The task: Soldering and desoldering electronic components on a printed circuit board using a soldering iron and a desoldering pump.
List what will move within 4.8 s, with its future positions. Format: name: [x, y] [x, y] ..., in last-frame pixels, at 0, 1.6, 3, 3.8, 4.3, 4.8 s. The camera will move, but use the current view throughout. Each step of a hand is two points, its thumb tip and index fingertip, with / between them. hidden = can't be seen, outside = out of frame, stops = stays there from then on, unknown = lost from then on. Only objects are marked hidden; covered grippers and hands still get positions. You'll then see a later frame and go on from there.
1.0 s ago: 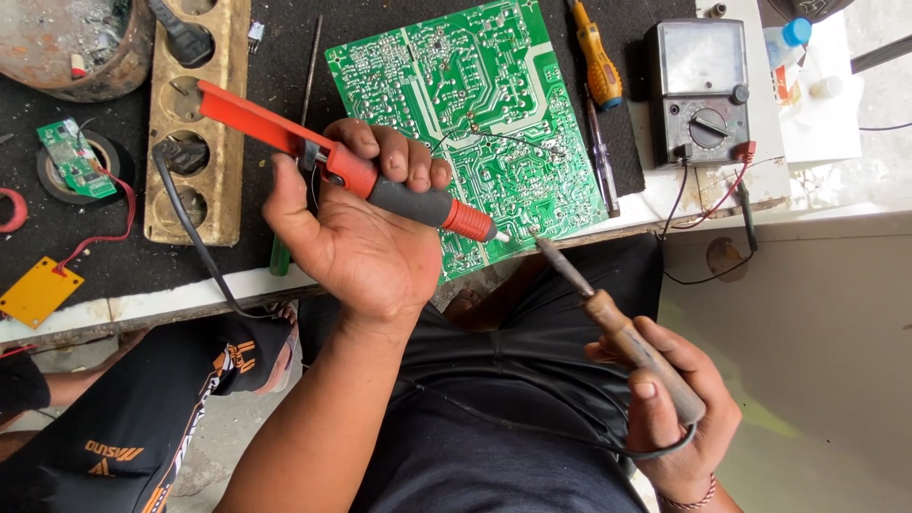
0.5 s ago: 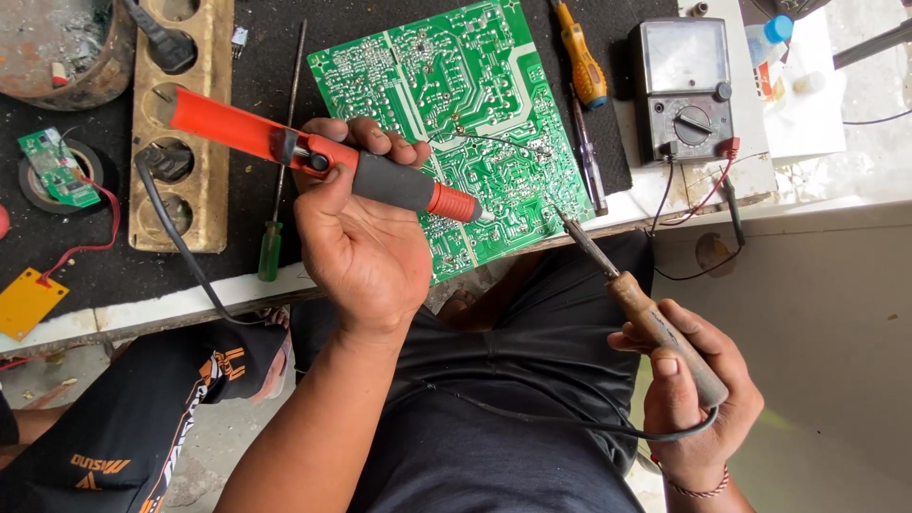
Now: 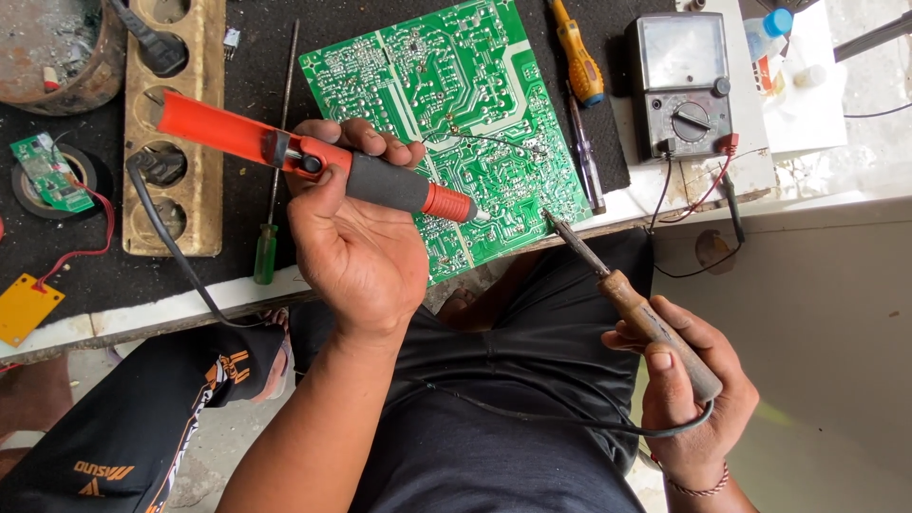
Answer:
wooden-handled soldering iron: [631, 304] [631, 304] outside [601, 314] [589, 315] [587, 315]
right hand: [659, 349]/[658, 302] [654, 351]/[657, 305] outside/[841, 486] [655, 376]/[629, 304] [641, 370]/[613, 301] [635, 370]/[609, 303]

